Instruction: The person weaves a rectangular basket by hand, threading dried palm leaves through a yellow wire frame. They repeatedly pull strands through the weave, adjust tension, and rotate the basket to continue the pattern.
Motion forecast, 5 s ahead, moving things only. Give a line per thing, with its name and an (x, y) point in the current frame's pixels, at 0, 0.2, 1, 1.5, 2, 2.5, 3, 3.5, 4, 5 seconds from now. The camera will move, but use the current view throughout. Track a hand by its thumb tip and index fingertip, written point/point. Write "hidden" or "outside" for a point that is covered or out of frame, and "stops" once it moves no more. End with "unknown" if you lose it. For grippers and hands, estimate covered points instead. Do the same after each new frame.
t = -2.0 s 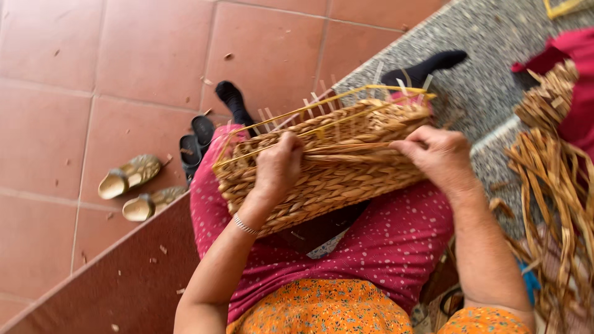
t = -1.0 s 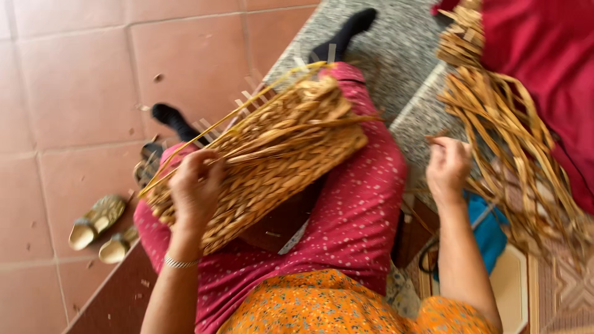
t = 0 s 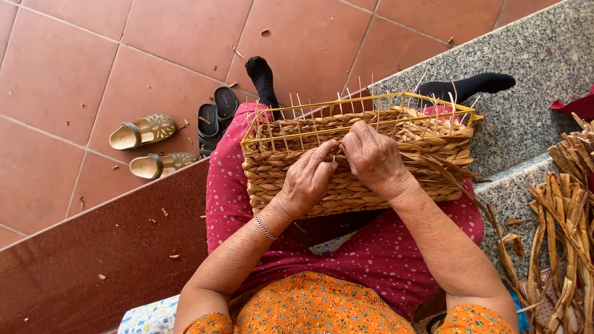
woven basket with yellow wire frame: (357, 160) (357, 161) (359, 164) (358, 162) (360, 174) (354, 176) stops
dried palm leaf strand: (450, 176) (452, 178) (477, 188) (475, 185) (459, 170) hidden hidden hidden hidden hidden
left hand: (331, 166)/(328, 164) (336, 151)/(331, 152) (339, 141)/(336, 138) (338, 140)/(335, 136) (340, 156)/(343, 138) (299, 123)/(301, 120) (338, 172)/(348, 171) (324, 143)/(324, 150) (308, 93)/(301, 127) (360, 151)/(365, 150)
right hand: (345, 143)/(352, 145) (350, 151)/(355, 150) (393, 197)/(393, 185) (402, 226)/(396, 226) (450, 166)/(446, 164) (348, 172)/(346, 163) (346, 177)/(348, 167) (346, 182)/(353, 171) (332, 184)/(328, 170) (356, 183)/(363, 170)

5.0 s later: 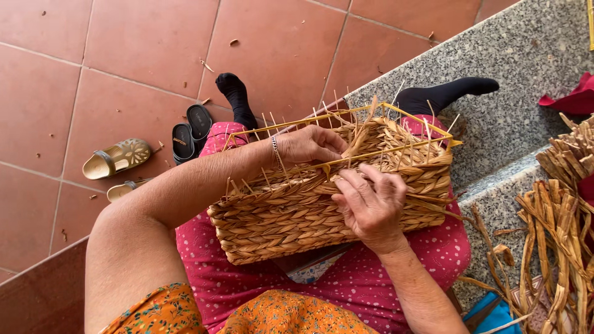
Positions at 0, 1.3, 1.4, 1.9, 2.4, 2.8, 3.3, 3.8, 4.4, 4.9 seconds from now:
woven basket with yellow wire frame: (332, 187) (324, 173) (325, 173) (326, 164) stops
left hand: (341, 159)/(347, 157) (188, 149)/(204, 140) (220, 163)/(226, 159) (223, 150)/(221, 154) (222, 119)/(217, 111) (323, 147)/(332, 139) (344, 149)/(341, 141) (329, 166)/(344, 148) (333, 164)/(333, 161) (344, 141)/(345, 116)
right hand: (335, 194)/(342, 180) (359, 168)/(373, 172) (356, 179)/(372, 181) (357, 207)/(359, 192) (391, 195)/(392, 185) (399, 205)/(401, 208) (367, 182)/(378, 172) (365, 169)/(364, 162) (354, 150)/(372, 147) (396, 173)/(407, 174)

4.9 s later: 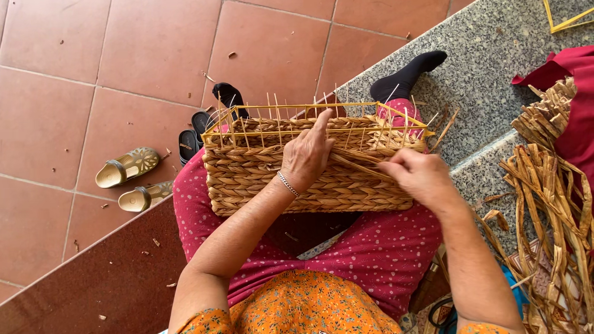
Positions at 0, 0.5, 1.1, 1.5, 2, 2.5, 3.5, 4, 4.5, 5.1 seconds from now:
left hand: (329, 141)/(326, 118) (334, 144)/(341, 138) (346, 158)/(345, 144) (336, 157)/(332, 156) (337, 142)/(343, 126) (345, 161)/(358, 141) (353, 144)/(351, 134) (351, 145)/(355, 138) (365, 162)/(378, 144) (364, 162)/(364, 156)
right hand: (381, 166)/(391, 167) (352, 171)/(357, 163) (366, 146)/(371, 141) (352, 152)/(366, 151) (368, 168)/(382, 158) (371, 165)/(375, 154) (386, 165)/(395, 165) (386, 174)/(398, 162) (392, 158)/(395, 153) (379, 152)/(389, 147)

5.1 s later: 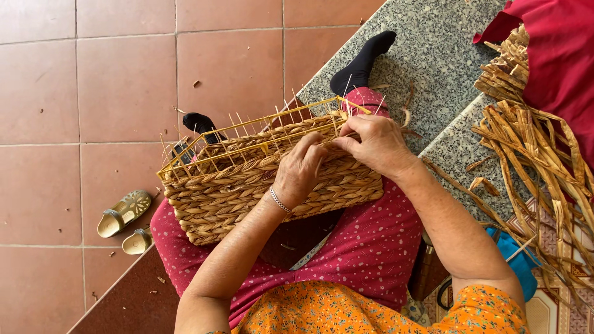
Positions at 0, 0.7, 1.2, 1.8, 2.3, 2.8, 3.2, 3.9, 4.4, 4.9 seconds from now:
long dried palm leaf strand: (494, 215) (494, 215) (494, 215) (494, 215) (494, 215) (494, 215) (494, 215) (494, 215) (494, 215) (515, 240)
left hand: (324, 156)/(323, 150) (328, 137)/(313, 111) (334, 146)/(340, 134) (339, 151)/(339, 141) (335, 137)/(330, 125) (338, 137)/(338, 135) (348, 159)/(351, 137) (347, 153)/(348, 148) (357, 139)/(356, 135) (354, 133)/(353, 129)
right hand: (336, 143)/(345, 135) (358, 151)/(371, 138) (360, 161)/(365, 154) (358, 137)/(365, 127) (362, 141)/(373, 139) (356, 156)/(364, 152) (358, 143)/(357, 139) (360, 139)/(372, 137) (451, 155)/(450, 153) (433, 184)/(438, 181)

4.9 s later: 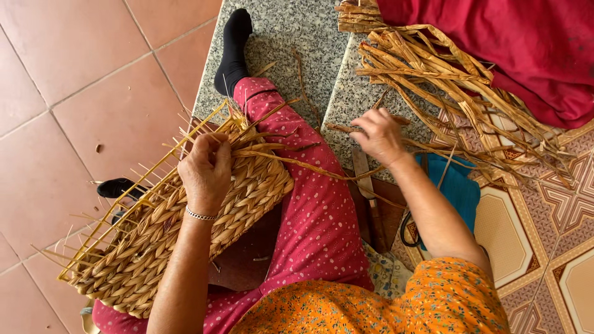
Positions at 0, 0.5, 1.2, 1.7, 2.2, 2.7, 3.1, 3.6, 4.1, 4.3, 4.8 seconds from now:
woven basket with yellow wire frame: (181, 215) (182, 214) (184, 213) (177, 216) (177, 216) (177, 216) (171, 219) (158, 216) (163, 214) (166, 211) (162, 221)
long dried palm leaf strand: (432, 150) (450, 157) (490, 156) (446, 203) (406, 184) (379, 184) (351, 137) (294, 118) (281, 89) (285, 84) (297, 81)
left hand: (226, 141)/(222, 138) (224, 140)/(222, 138) (225, 154)/(199, 133) (328, 178)/(332, 162) (304, 165)/(309, 151) (294, 171)/(298, 162) (223, 156)/(208, 144) (221, 168)/(218, 162) (221, 139)/(200, 123) (225, 142)/(184, 116) (239, 154)/(231, 137)
right hand: (354, 132)/(356, 127) (376, 156)/(374, 152) (440, 133)/(444, 134) (386, 179)/(386, 173) (322, 175)/(319, 159) (302, 173)/(297, 159) (276, 128)/(275, 123) (220, 149)/(226, 141) (240, 145)/(241, 134) (260, 156)/(260, 135) (236, 104)/(235, 105)

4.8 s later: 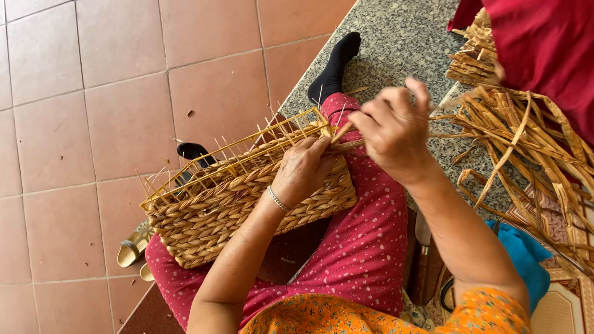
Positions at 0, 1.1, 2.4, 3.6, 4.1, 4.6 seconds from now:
long dried palm leaf strand: (445, 118) (451, 143) (472, 148) (451, 132) (433, 124) (425, 122)
left hand: (328, 159)/(327, 141) (333, 163)/(321, 157) (329, 148)/(323, 150) (321, 144)/(323, 144) (322, 141)/(321, 151) (321, 142)/(319, 157)
right hand: (356, 115)/(355, 116) (331, 138)/(332, 132) (418, 109)/(407, 116) (356, 134)/(353, 128) (330, 137)/(325, 132) (344, 165)/(341, 153)

